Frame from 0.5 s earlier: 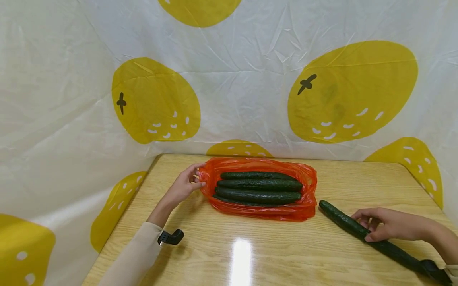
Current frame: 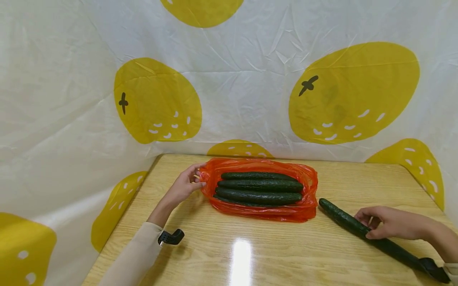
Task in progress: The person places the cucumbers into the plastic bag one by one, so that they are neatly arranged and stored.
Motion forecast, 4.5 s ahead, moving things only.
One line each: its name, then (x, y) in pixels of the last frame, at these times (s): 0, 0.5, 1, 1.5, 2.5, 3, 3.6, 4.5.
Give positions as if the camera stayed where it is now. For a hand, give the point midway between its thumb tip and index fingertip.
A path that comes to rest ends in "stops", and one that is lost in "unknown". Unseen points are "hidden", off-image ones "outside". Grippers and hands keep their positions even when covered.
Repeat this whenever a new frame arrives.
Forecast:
long dark green cucumber: (374, 238) (370, 219) (362, 205) (349, 194) (317, 177) (305, 174) (290, 171) (269, 171)
right hand: (367, 228) (363, 212) (356, 199) (340, 189) (311, 175) (302, 173) (288, 171) (268, 171)

